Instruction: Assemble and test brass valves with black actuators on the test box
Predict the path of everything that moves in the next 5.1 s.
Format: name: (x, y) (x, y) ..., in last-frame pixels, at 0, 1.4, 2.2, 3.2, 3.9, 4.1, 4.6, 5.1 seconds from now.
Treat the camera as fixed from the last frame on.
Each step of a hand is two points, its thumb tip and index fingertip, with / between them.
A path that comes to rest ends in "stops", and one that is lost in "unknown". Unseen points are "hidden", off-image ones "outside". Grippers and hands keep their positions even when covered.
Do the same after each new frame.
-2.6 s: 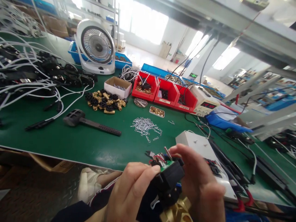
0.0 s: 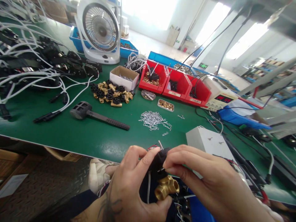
brass valve with black actuator: (162, 174) (152, 154) (153, 155) (154, 156) (154, 155) (153, 155) (154, 156) (152, 165)
blue-handled cutting pliers: hidden (169, 167) (246, 146) (248, 146) (224, 148) (172, 161) (189, 150) (145, 161)
small metal R-clip: (162, 170) (154, 151) (154, 151) (155, 152) (155, 153) (155, 153) (155, 154) hidden
left hand: (156, 187)/(159, 147) (151, 167)/(150, 139) (151, 167)/(153, 140) (152, 168)/(154, 141) (152, 169)/(154, 141) (152, 168)/(154, 141) (154, 170)/(155, 141) (156, 171)/(160, 146)
right hand: (172, 161)/(169, 174) (176, 177)/(170, 155) (199, 148)/(200, 142) (203, 149)/(203, 146) (197, 150)/(197, 147) (180, 165)/(176, 164) (171, 152)/(171, 148) (167, 162)/(152, 154)

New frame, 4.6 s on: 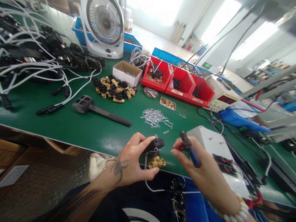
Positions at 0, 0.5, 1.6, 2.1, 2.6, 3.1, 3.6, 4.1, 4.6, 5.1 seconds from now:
brass valve with black actuator: (155, 153) (152, 161) (156, 154) (156, 153) (156, 153) stops
blue-handled cutting pliers: (190, 148) (146, 157) (196, 160) (231, 161) (174, 163) (224, 166) (174, 162) (216, 168) (174, 162) (187, 165)
left hand: (154, 166)/(156, 138) (156, 167)/(161, 143) (153, 166)/(150, 156) (154, 166)/(151, 155) (153, 166)/(151, 156) (155, 168)/(152, 158) stops
right hand: (172, 149)/(172, 145) (168, 159)/(152, 150) (193, 156)/(190, 154) (197, 155)/(196, 154) (185, 161)/(179, 162) (198, 155)/(196, 153) (188, 164)/(180, 163) (199, 156)/(196, 153) (190, 162)/(183, 162) (189, 159)/(183, 157)

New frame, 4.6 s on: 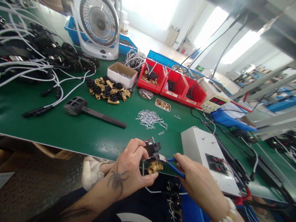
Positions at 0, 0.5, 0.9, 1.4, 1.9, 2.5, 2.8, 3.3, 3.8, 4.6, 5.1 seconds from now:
blue-handled cutting pliers: (169, 163) (182, 166) (180, 168) (160, 178) (210, 165) (184, 167) (169, 165) (224, 169) (167, 162) (169, 162) (211, 166)
right hand: (185, 163)/(178, 163) (184, 159)/(179, 158) (171, 165)/(164, 151) (159, 171)/(151, 158) (189, 157)/(187, 155) (184, 162)/(180, 160) (180, 165)/(174, 164) (198, 158)/(197, 155) (184, 163)/(176, 161) (182, 161)/(175, 161) (194, 157)/(190, 154)

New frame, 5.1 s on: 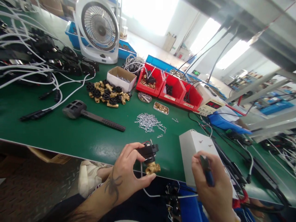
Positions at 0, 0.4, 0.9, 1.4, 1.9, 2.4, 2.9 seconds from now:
brass valve with black actuator: (150, 158) (150, 158) (150, 158) (150, 158) (149, 157) (148, 155) (166, 160)
blue-handled cutting pliers: (207, 169) (195, 169) (162, 170) (196, 166) (164, 163) (168, 160) hidden
left hand: (148, 169)/(143, 164) (148, 169)/(144, 164) (148, 170)/(145, 164) (148, 169)/(143, 164) (147, 169)/(143, 164) (145, 165)/(142, 154) (164, 172)/(168, 163)
right hand: (191, 160)/(187, 157) (187, 161)/(182, 159) (180, 165)/(172, 165) (187, 160)/(184, 156) (183, 161)/(175, 159) (165, 162)/(166, 158) (180, 178)/(169, 146)

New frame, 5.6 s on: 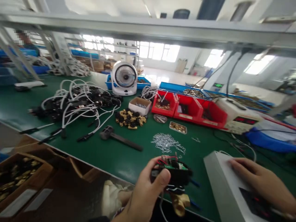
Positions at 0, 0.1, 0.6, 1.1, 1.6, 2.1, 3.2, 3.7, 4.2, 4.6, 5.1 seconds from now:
brass valve with black actuator: (175, 184) (176, 185) (180, 190) (178, 189) (176, 185) (159, 190) (169, 180) (184, 194) (181, 191) (181, 192) (183, 194)
left hand: (169, 166)/(169, 159) (169, 165)/(171, 161) (168, 166)/(176, 164) (167, 163)/(179, 166) (161, 163)/(176, 166) (167, 173)/(179, 176) (160, 165)/(167, 162) (175, 171)/(178, 172) (174, 169)/(178, 168) stops

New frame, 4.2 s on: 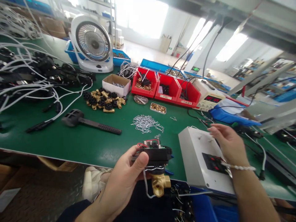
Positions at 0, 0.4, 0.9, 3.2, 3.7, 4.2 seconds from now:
right hand: (211, 128)/(210, 127) (225, 129)/(224, 131) (167, 209)/(162, 200) outside outside (263, 162)/(257, 169)

